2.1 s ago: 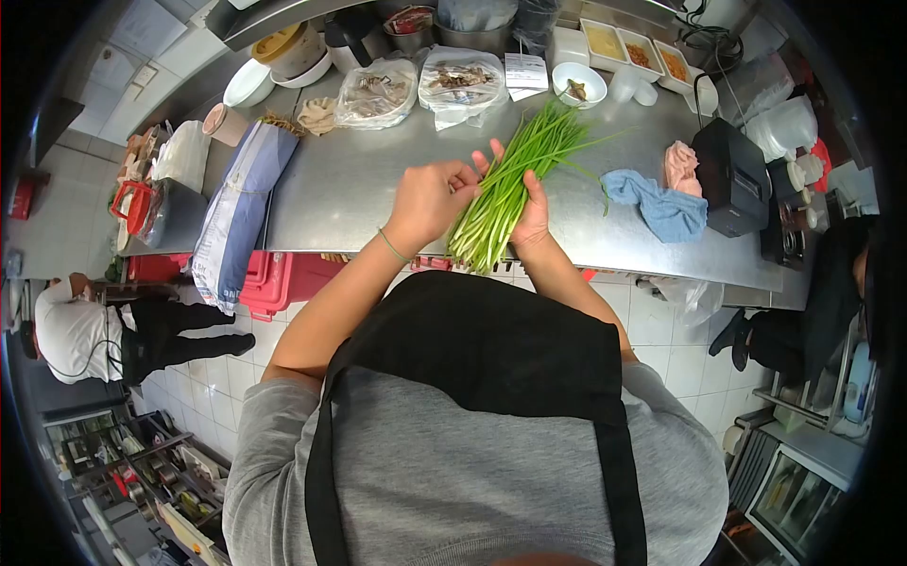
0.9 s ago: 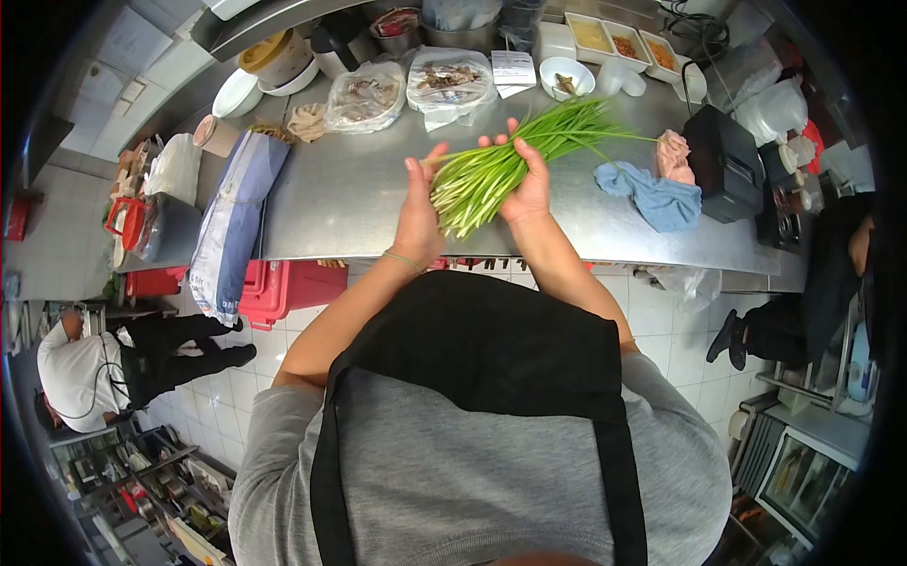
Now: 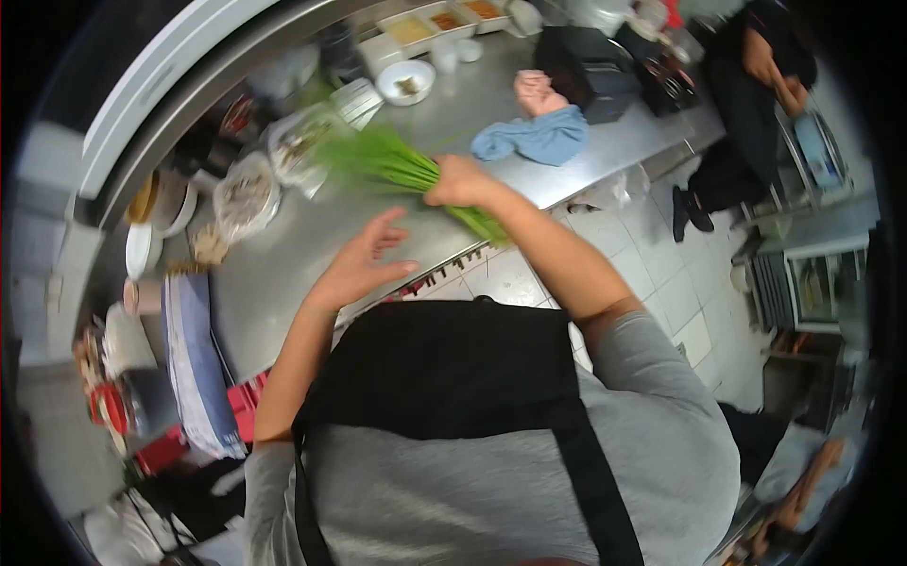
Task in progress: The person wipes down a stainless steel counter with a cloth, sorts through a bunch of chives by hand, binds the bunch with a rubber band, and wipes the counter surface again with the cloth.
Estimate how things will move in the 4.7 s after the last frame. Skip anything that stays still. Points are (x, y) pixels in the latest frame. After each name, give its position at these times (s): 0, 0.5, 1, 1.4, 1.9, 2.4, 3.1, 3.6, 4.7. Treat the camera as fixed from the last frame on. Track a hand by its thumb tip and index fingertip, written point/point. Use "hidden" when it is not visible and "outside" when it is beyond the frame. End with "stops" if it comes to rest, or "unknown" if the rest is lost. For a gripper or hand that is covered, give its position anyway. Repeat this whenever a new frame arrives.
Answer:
bunch of green chives: (418, 173) (372, 210) (338, 200) (324, 211) (299, 203) (263, 211) (235, 247) (236, 249) (229, 264)
thin green rubber band: hidden hidden (349, 262) (337, 263) (321, 251) (288, 286) (308, 277) (323, 263) (301, 298)
left hand: (412, 271)/(401, 210) (381, 216)/(408, 211) (338, 180)/(346, 172) (333, 190)/(334, 187) (306, 179)/(308, 183) (261, 186)/(265, 191) (227, 223)/(231, 229) (220, 224)/(226, 230) (213, 240)/(219, 249)
right hand: (432, 198)/(435, 180) (392, 227)/(396, 215) (352, 230)/(349, 184) (349, 234)/(332, 195) (325, 229)/(310, 207) (326, 282)/(323, 284) (383, 256)/(392, 246) (381, 238)/(400, 239) (363, 291)/(356, 232)

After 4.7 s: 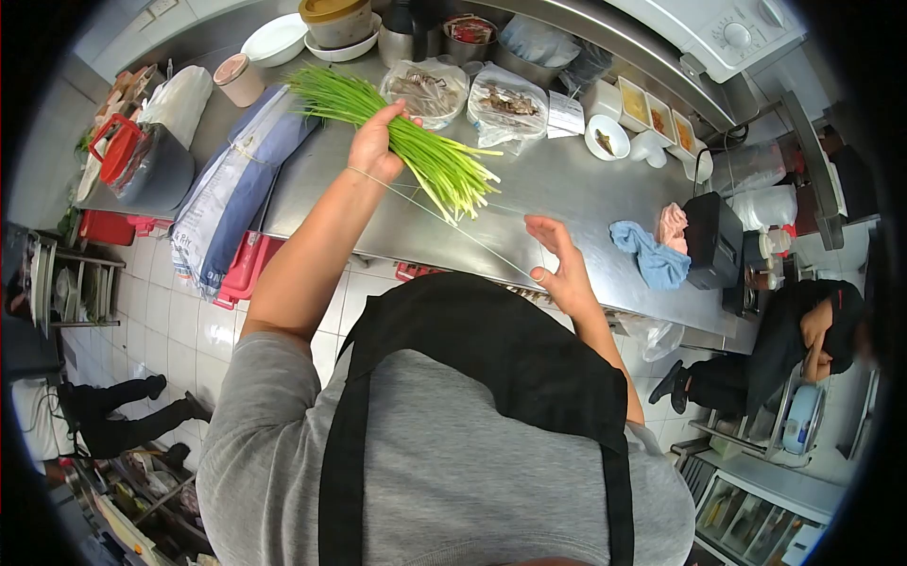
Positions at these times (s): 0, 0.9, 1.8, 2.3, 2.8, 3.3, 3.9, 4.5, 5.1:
bunch of green chives: (397, 133) (431, 149) (465, 183) (458, 159) (468, 163) (488, 174) (494, 179) (489, 174) (467, 155)
thin green rubber band: (451, 225) (480, 228) (493, 203) (477, 227) (505, 216) (510, 222) (503, 219) (510, 211) (530, 199)
left hand: (405, 101)/(401, 112) (443, 170)/(461, 147) (461, 213)/(484, 199) (465, 182)/(483, 164) (473, 191)/(491, 167) (487, 208)/(503, 189) (493, 216)/(509, 196) (490, 201)/(502, 183) (482, 161)/(484, 152)
right hand: (528, 272)/(538, 220) (538, 218)/(549, 163) (531, 252)/(525, 242) (490, 282)/(485, 277) (527, 248)/(527, 242) (530, 228)/(524, 219) (514, 209)/(511, 212) (523, 222)/(528, 221) (576, 248)/(579, 233)

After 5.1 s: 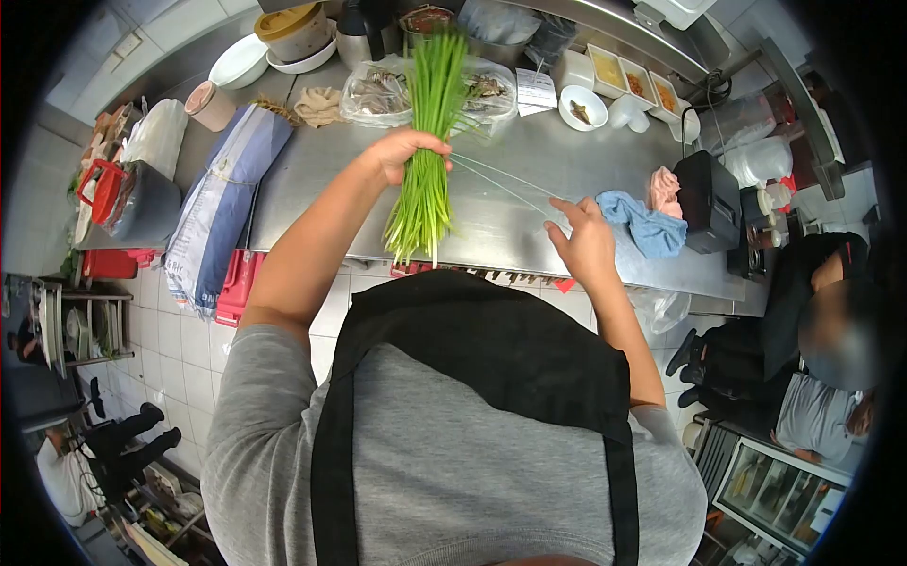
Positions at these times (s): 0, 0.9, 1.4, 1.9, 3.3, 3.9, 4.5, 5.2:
bunch of green chives: (429, 146) (466, 156) (444, 146) (443, 153) (494, 133) (507, 146) (542, 136) (465, 154)
thin green rubber band: (499, 180) (498, 181) (471, 169) (473, 187) hidden (504, 147) (560, 130) hidden
left hand: (444, 149)/(447, 140) (486, 168)/(487, 156) (467, 144)/(465, 142) (465, 152)/(465, 151) (521, 130)/(514, 119) (447, 189)/(449, 171) (433, 192)/(434, 190) (463, 182)/(485, 166)
right hand: (554, 224)/(555, 209) (508, 216)/(519, 180) (517, 233)/(518, 217) (484, 211)/(492, 204) (453, 154)/(455, 143) (445, 147)/(446, 139) (498, 126)/(496, 122) (470, 200)/(459, 195)

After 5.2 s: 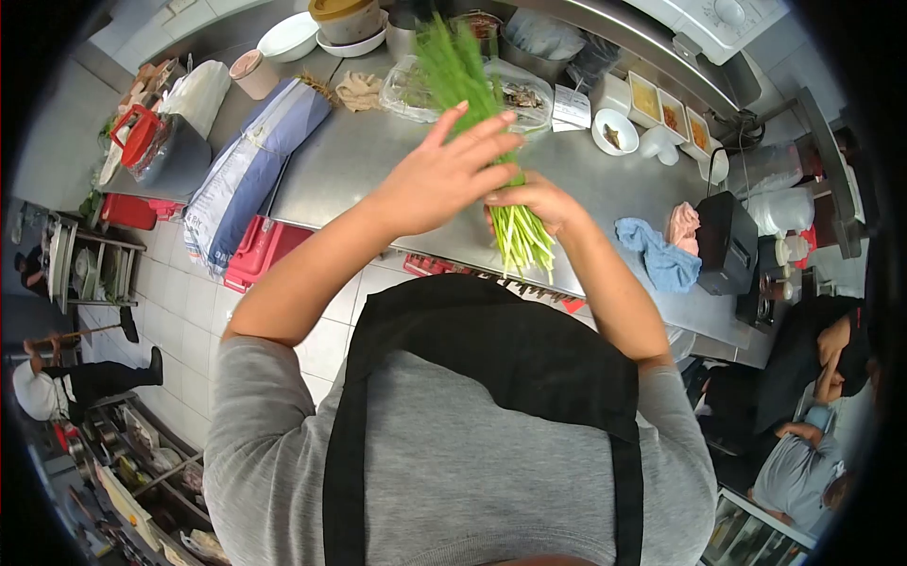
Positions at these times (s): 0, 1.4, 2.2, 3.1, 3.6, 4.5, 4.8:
bunch of green chives: (492, 156) (482, 168) (479, 141) (453, 186) (443, 186) (434, 186) (431, 186)
thin green rubber band: hidden (504, 166) hidden hidden hidden hidden (473, 187)
left hand: (485, 180)/(509, 168) (473, 191)/(485, 151) (481, 149)/(533, 125) (454, 203)/(456, 163) stops
right hand: (490, 200)/(481, 194) (520, 151)/(489, 148) (503, 186)/(507, 165) (470, 202)/(470, 164) (490, 182)/(485, 162) (475, 180)/(476, 174) (504, 163)/(501, 153)

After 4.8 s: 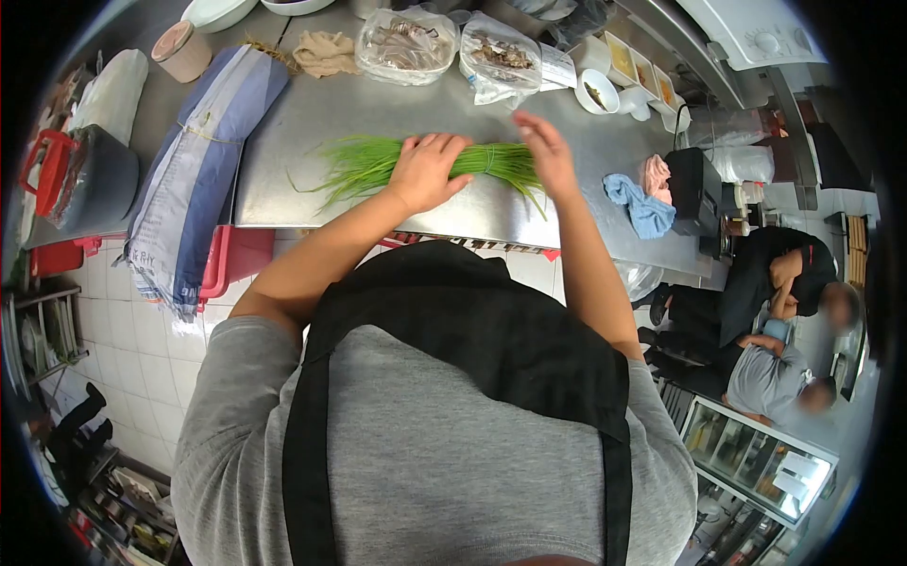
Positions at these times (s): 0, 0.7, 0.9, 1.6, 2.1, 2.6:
bunch of green chives: (439, 161) (424, 162) (414, 167) (228, 390) (169, 403) (157, 259)
thin green rubber band: (489, 160) (463, 147) (421, 155) (205, 365) (155, 387) (154, 244)
blue cloth: (642, 208) (639, 202) (624, 193) (344, 227) (307, 99) (322, 201)
left hand: (464, 177)/(469, 141) (474, 138)/(474, 153) (431, 148)/(434, 147) (211, 366)/(180, 311) (153, 385)/(125, 332) (164, 251)/(149, 176)
right hand: (522, 135)/(516, 123) (641, 218)/(653, 210) (643, 209)/(647, 213) (362, 270)/(334, 268) (298, 145)/(284, 124) (382, 236)/(346, 229)

